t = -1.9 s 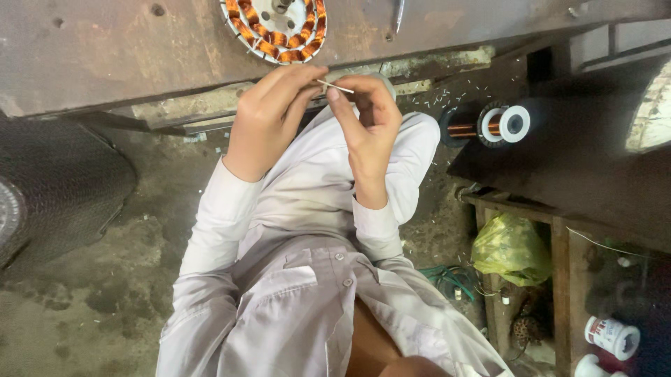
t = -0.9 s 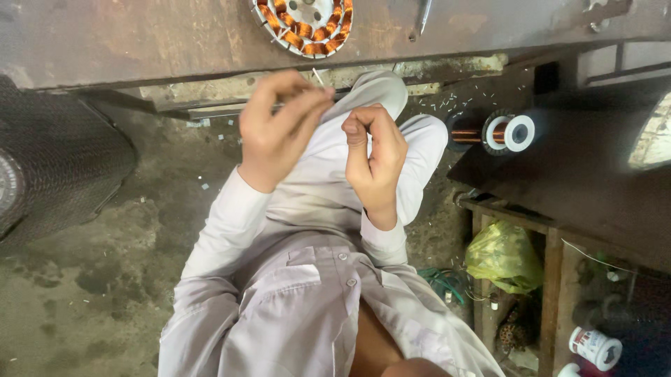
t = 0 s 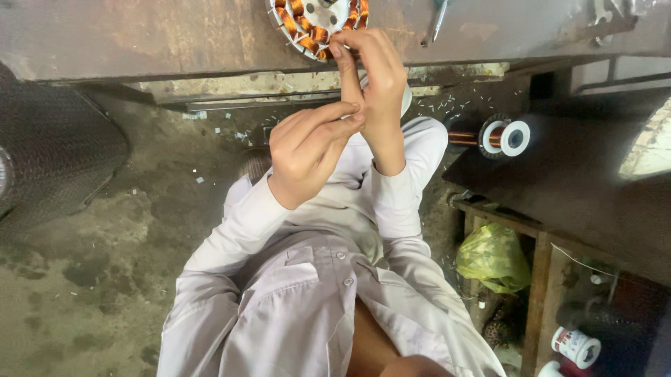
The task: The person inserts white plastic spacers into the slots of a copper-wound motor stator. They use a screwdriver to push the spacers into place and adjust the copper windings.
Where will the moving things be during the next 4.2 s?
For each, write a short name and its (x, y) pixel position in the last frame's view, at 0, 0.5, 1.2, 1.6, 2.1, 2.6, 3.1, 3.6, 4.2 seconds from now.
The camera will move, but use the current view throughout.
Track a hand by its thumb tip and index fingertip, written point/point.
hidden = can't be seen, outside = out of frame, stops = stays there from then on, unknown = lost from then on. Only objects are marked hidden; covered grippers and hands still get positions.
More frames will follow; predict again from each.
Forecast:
thin white plastic spacer: (329, 46) (324, 47) (310, 45) stops
left hand: (354, 128)/(356, 118) (270, 67)/(245, 36) (305, 36)/outside (307, 39)/outside (307, 37)/(291, 12) (306, 36)/(294, 11) (307, 38)/(293, 17) (310, 39)/(294, 9) (307, 37)/(295, 23)
right hand: (335, 44)/(342, 37) (335, 54)/(335, 45) (332, 63)/(328, 49) (342, 64)/(331, 50) (332, 61)/(332, 57) stops

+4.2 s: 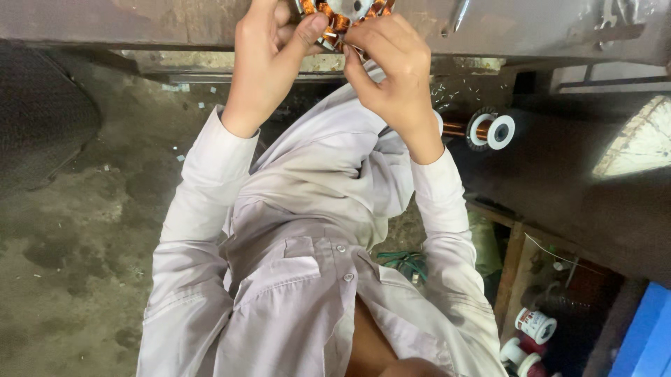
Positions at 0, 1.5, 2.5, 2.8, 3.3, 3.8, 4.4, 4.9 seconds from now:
copper-wound motor stator with shaft: (346, 9) outside outside outside outside outside outside outside
left hand: (321, 17)/(308, 1) outside outside outside outside outside outside outside
right hand: (349, 50)/(349, 39) (329, 19)/(335, 5) (352, 31)/(354, 15) (351, 30)/(358, 20) (340, 29)/(351, 20) (336, 33)/(341, 21) (333, 25)/(340, 13) (332, 23)/(340, 11)

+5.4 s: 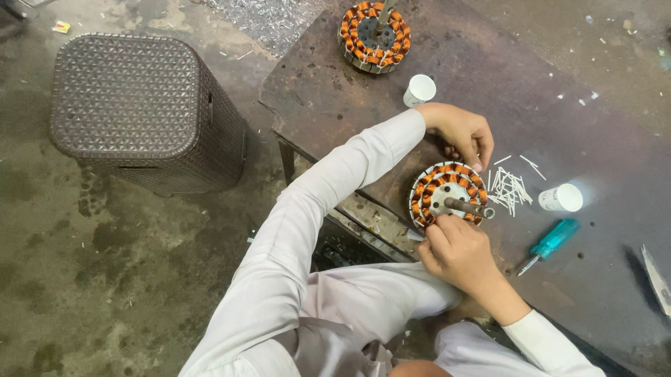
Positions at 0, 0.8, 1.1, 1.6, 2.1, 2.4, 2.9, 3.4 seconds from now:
left hand: (474, 171)/(477, 170) (456, 171)/(463, 174) (448, 167)/(459, 171) (452, 169)/(462, 173) (456, 165)/(465, 167) (439, 166)/(466, 172) stops

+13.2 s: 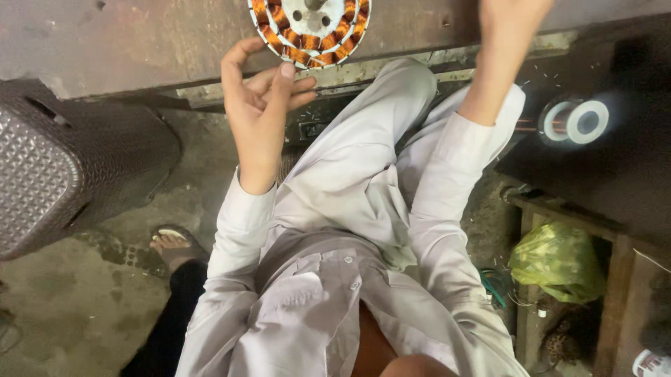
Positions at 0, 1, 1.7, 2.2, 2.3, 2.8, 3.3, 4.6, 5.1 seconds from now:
copper-wound motor stator with shaft: (310, 17) (315, 40) (310, 38) (313, 38) (315, 39) (315, 37) (324, 48) outside outside
teal-handled screwdriver: hidden (426, 36) (428, 25) (440, 21) (439, 21) (441, 31) (429, 36) (416, 7) outside
left hand: (282, 69)/(259, 41) (307, 45)/(290, 30) (313, 45)/(284, 24) (321, 53)/(289, 35) (324, 55)/(290, 37) (328, 55)/(292, 35) (321, 55)/(294, 36) (333, 18)/(296, 5) (335, 45)/(298, 30)

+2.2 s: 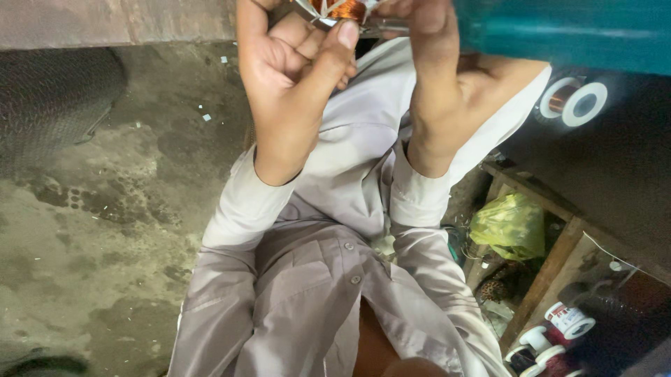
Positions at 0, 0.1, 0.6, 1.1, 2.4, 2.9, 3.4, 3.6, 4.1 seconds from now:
copper-wound motor stator with shaft: (338, 8) (341, 10) (342, 9) (349, 21) outside outside outside outside outside
teal-handled screwdriver: (535, 34) (538, 37) (540, 61) (493, 25) (509, 5) outside outside stops
thin white plastic spacer: hidden hidden hidden hidden hidden hidden outside outside (388, 45)
left hand: (348, 36)/outside (351, 38)/outside (357, 41)/outside (344, 31)/outside outside (363, 13)/outside (359, 27)/outside (359, 33)/(302, 0) (364, 39)/(307, 7)
right hand: (442, 9)/(498, 2) (437, 8)/(483, 3) (424, 16)/outside (397, 12)/outside outside outside outside outside (488, 69)/(502, 56)

